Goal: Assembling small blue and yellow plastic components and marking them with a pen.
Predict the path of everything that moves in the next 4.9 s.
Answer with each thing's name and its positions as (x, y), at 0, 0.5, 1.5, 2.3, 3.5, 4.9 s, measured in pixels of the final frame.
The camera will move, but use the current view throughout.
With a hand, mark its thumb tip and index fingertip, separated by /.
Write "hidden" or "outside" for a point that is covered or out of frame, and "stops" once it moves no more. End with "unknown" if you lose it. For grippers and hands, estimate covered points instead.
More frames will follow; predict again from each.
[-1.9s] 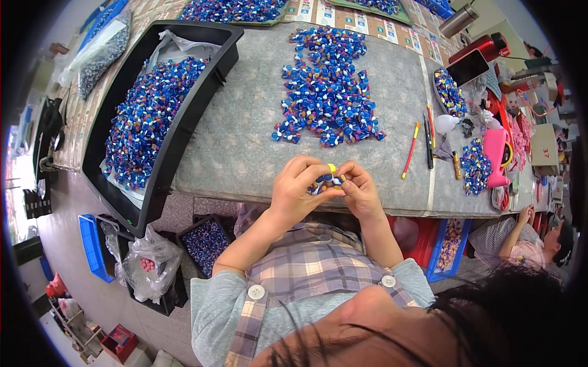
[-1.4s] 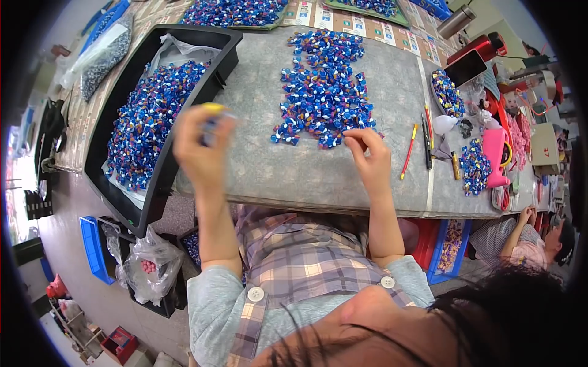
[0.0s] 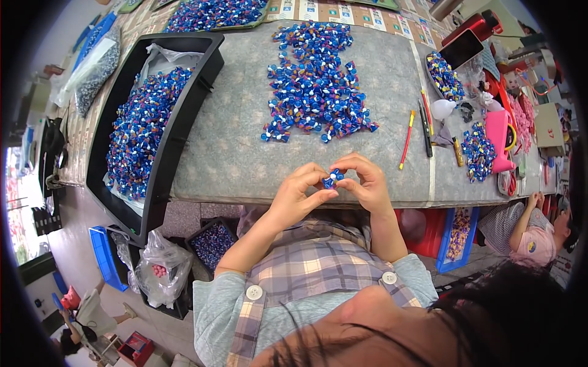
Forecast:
small blue plastic figure: (333, 178) (331, 178) (307, 186) hidden hidden hidden
small blue plastic figure: hidden hidden (329, 142) (333, 179) (327, 174) (315, 173)
left hand: (336, 195)/(332, 185) (331, 192)/(321, 172) (310, 167)/(313, 178) (321, 172)/(333, 185) (331, 186)/(318, 170) (322, 182)/(311, 167)
right hand: (335, 184)/(334, 166) (336, 177)/(331, 169) (333, 151)/(338, 146) (338, 188)/(334, 171) (336, 172)/(332, 164) (417, 121)/(422, 115)

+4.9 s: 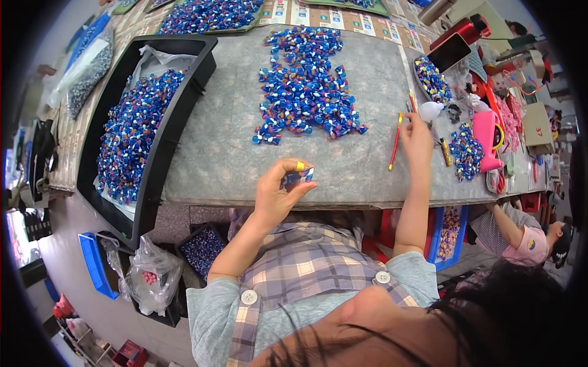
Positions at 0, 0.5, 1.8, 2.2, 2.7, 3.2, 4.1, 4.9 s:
red brush with yellow ends: (396, 143) (381, 177) (389, 162) (381, 128) stops
small blue plastic figure: hidden hidden hidden hidden (331, 139) (323, 172) (323, 180) (253, 167)
left hand: (312, 184)/(301, 169) (317, 185)/(308, 169) (316, 186)/(305, 172) (308, 178)/(302, 164) (291, 165)/(299, 161) (318, 181)/(324, 184) (320, 190)/(314, 173) (233, 158)/(248, 154)
right hand: (404, 123)/(409, 116) (372, 156)/(365, 156) (357, 155)/(353, 160) (410, 137)/(408, 129) (332, 152)/(335, 143) (324, 187)/(331, 165) (333, 180)/(328, 172) (287, 146)/(287, 138)

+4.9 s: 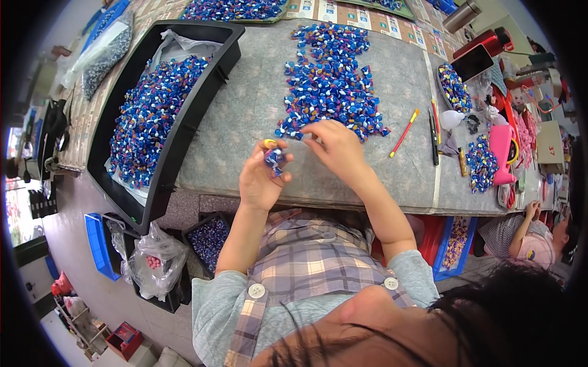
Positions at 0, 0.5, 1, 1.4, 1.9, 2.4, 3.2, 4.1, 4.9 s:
black pen-like tool: (434, 139) (434, 139) (434, 139) (434, 139) (434, 139) (434, 139) (429, 123) (344, 181) (342, 180)
small blue plastic figure: hidden (326, 169) (334, 180) (339, 180) (341, 181) (343, 182) (332, 171) (331, 175) (329, 175)
left hand: (255, 149)/(271, 147) (317, 166)/(318, 160) (324, 170)/(337, 176) (340, 195)/(332, 185) (338, 193)/(331, 178) (341, 193)/(335, 175) (328, 180)/(330, 178) (332, 188)/(327, 182) (334, 188)/(326, 185)
right hand: (310, 142)/(311, 134) (327, 182)/(336, 173) (329, 199)/(334, 166) (341, 189)/(340, 169) (347, 186)/(344, 172) (350, 178)/(342, 174) (431, 133)/(436, 121) (344, 185)/(347, 180) (345, 185)/(346, 181)

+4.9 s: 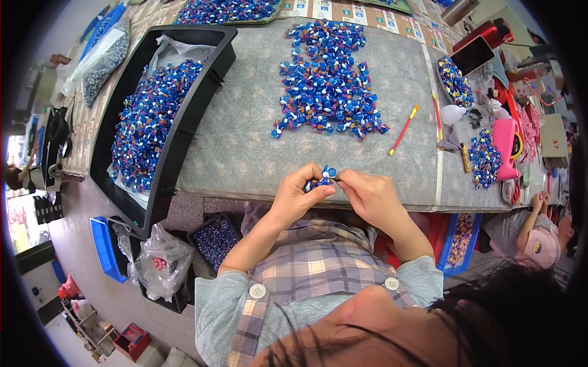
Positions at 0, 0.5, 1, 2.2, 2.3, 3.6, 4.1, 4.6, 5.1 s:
red brush with yellow ends: (403, 130) (403, 130) (403, 130) (403, 130) (403, 130) (406, 149) (396, 172) (434, 150) (425, 138)
black pen-like tool: (340, 180) (348, 181) (341, 182) (339, 181) (339, 181) (441, 146) stops
small blue plastic figure: (327, 175) (329, 175) (328, 175) (327, 175) (327, 175) (333, 174) (339, 179) (162, 98) hidden
left hand: (333, 188)/(324, 185) (333, 190)/(327, 185) (333, 189)/(326, 186) (331, 189)/(324, 187) (331, 188)/(324, 186) (325, 177)/(332, 182) (330, 178)/(334, 188) (182, 100)/(173, 101) (283, 127)/(274, 114)
right hand: (344, 184)/(345, 181) (348, 186)/(346, 181) (345, 185)/(343, 179) (344, 186)/(341, 181) (343, 185)/(342, 181) (406, 139)/(402, 129) (348, 173)/(352, 172) (430, 138)/(428, 125) (402, 144)/(400, 131)

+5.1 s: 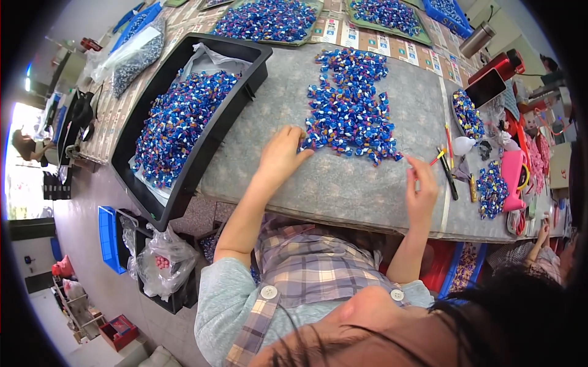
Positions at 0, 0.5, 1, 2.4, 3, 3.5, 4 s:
small blue plastic figure: (303, 147) (341, 188) (356, 194) (357, 199) (340, 182) hidden hidden
small blue plastic figure: hidden hidden hidden hidden (377, 158) (354, 192) (358, 195)
left hand: (305, 146)/(299, 133) (342, 174)/(342, 174) (351, 198)/(357, 200) (358, 209)/(349, 194) (337, 180)/(338, 174) (350, 188)/(353, 185) (351, 200)/(355, 201)
right hand: (413, 171)/(412, 158) (342, 194)/(348, 183) (355, 196)/(359, 186) (367, 200)/(363, 193) (382, 165)/(385, 159) (361, 196)/(363, 192) (353, 211)/(357, 184)

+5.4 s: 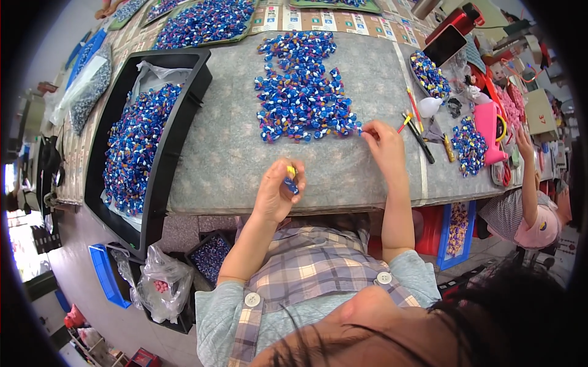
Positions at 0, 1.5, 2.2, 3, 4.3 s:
small blue plastic figure: (356, 128) (324, 186) (314, 187) (304, 185) (304, 188)
small blue plastic figure: hidden hidden hidden (348, 140) (328, 179)
left hand: (279, 161)/(290, 170) (329, 201)/(317, 187) (324, 196)/(308, 180) (298, 166)/(303, 166) (331, 196)/(320, 182)
right hand: (364, 136)/(367, 131) (329, 191)/(327, 176) (342, 166)/(340, 158) (355, 147)/(354, 138) (331, 187)/(332, 169)

